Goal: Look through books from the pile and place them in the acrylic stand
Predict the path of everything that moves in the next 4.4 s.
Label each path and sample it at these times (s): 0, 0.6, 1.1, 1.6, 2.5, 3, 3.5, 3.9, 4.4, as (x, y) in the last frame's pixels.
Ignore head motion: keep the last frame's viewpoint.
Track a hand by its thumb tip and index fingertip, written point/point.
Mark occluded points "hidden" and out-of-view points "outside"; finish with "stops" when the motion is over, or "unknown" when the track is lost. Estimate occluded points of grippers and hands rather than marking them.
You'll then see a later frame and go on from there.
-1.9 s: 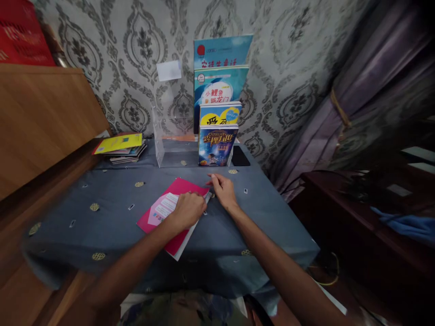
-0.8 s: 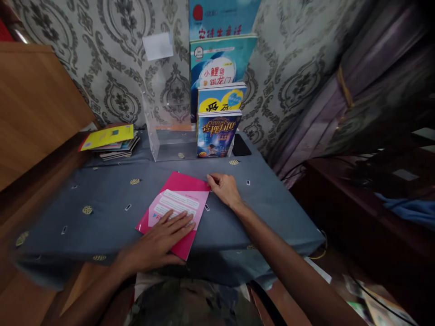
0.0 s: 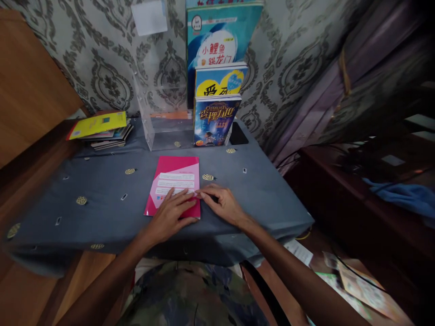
pink picture book: (175, 185) (176, 186) (178, 219) (173, 175) (158, 79) outside (145, 14) (149, 27) (156, 36)
left hand: (196, 218)/(199, 201) (188, 219)/(186, 195) (159, 248)/(178, 231) (156, 176)/(154, 166) (135, 98)/(133, 90) unknown
right hand: (201, 193)/(193, 196) (197, 221)/(190, 211) (213, 255)/(193, 255) (205, 176)/(195, 170) (186, 76)/(187, 91) outside outside/(169, 3) outside outside

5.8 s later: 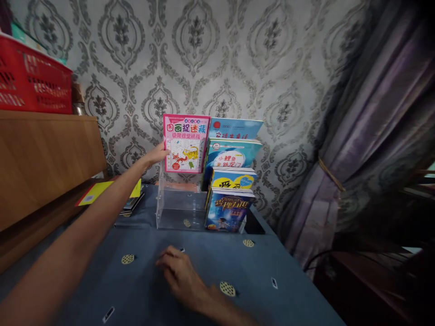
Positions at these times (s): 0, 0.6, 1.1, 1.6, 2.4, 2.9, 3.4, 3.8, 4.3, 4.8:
yellow book with red edge: (103, 191) (103, 191) (103, 191) (103, 191) (103, 191) (103, 191) (103, 191) (111, 191) (108, 196) (101, 248)
right hand: (165, 268)/(152, 271) (161, 278)/(152, 280) (162, 277)/(152, 279) (162, 278)/(151, 280) (162, 278)/(151, 279) (161, 277)/(151, 278) (161, 276)/(151, 280) (161, 274)/(150, 280) (159, 271)/(151, 275) (166, 263)/(160, 257)

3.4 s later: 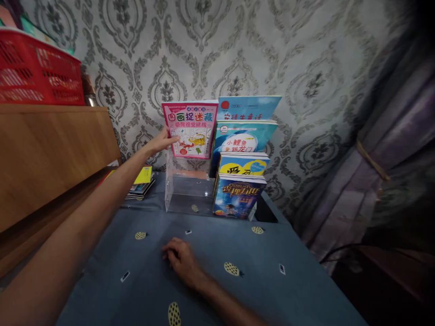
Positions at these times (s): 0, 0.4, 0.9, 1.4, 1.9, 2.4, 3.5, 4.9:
yellow book with red edge: (141, 176) (123, 176) (120, 182) (116, 226) (183, 277) (189, 281) (212, 242) (239, 306)
left hand: (180, 137)/(178, 129) (155, 173)/(148, 166) (134, 189)/(137, 186) (125, 245)/(132, 234) (202, 322)/(202, 288) (165, 251)/(171, 241) (195, 246)/(196, 232) (196, 244)/(199, 240)
right hand: (169, 252)/(160, 254) (169, 250)/(160, 254) (167, 248)/(161, 250) (173, 241)/(167, 236) (177, 258)/(171, 248) (180, 263)/(172, 252) unknown

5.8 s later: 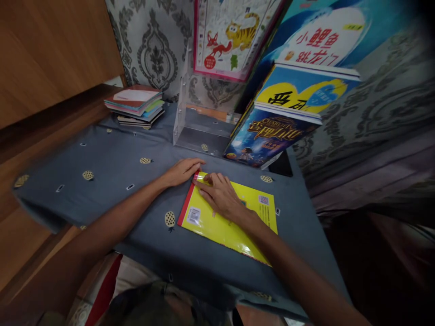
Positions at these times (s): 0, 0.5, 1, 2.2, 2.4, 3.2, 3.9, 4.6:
yellow book with red edge: (230, 214) (228, 213) (228, 211) (225, 204) (226, 203) (221, 206) (222, 202) (193, 201)
left hand: (199, 165)/(207, 164) (199, 170)/(206, 164) (200, 174)/(205, 172) (267, 275)/(278, 272) (269, 260)/(276, 255) (260, 201)/(265, 199) (215, 234)/(227, 221) (188, 180)/(194, 174)
right hand: (199, 190)/(191, 180) (201, 184)/(200, 174) (248, 202)/(242, 192) (262, 188)/(250, 184) (267, 186)/(251, 183) (274, 187)/(260, 174) (263, 199)/(255, 192) (202, 210)/(198, 201)

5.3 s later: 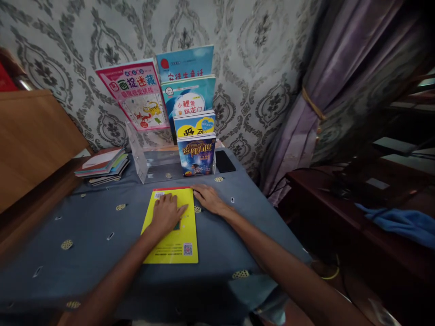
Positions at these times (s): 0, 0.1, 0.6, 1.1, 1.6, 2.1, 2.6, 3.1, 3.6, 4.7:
yellow book with red edge: (170, 222) (169, 221) (156, 222) (155, 221) (155, 221) (157, 223) (156, 223) (158, 223) (165, 217) (162, 216)
left hand: (183, 205)/(176, 201) (193, 206)/(182, 198) (186, 209)/(183, 207) (185, 204)/(184, 208) (183, 203)/(184, 208) (185, 205)/(185, 209) (184, 217)/(188, 209) (150, 263)/(159, 231) (179, 249)/(180, 229) (176, 238)/(182, 239)
right hand: (193, 193)/(186, 188) (193, 192)/(186, 187) (195, 188)/(188, 187) (195, 187)/(189, 185) (196, 185)/(190, 183) (193, 190)/(186, 190) (193, 195)/(186, 196) (192, 196)/(186, 196) (188, 200)/(183, 196) (183, 216)/(178, 219)

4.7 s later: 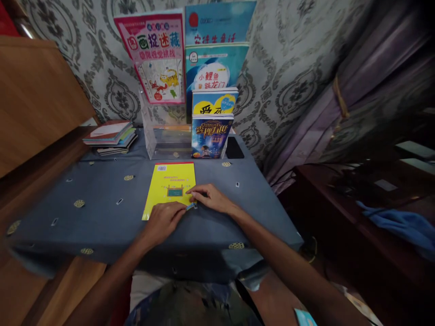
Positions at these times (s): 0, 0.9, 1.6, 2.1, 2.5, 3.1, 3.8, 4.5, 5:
yellow book with red edge: (171, 189) (171, 190) (170, 190) (170, 192) (169, 192) (173, 191) (174, 192) (180, 194) (176, 178)
left hand: (184, 210)/(188, 211) (182, 211)/(188, 211) (183, 223)/(190, 214) (150, 226)/(155, 216) (152, 219)/(156, 217) (158, 198)/(154, 200) (161, 166)/(160, 167) (162, 177)/(167, 173) (155, 166)/(163, 160)
right hand: (192, 192)/(185, 194) (194, 202)/(190, 207) (198, 222)/(187, 215) (199, 222)/(188, 217) (198, 221)/(189, 215) (191, 179)/(187, 173) (190, 174)/(187, 168) (195, 169)/(196, 160) (193, 163)/(190, 164)

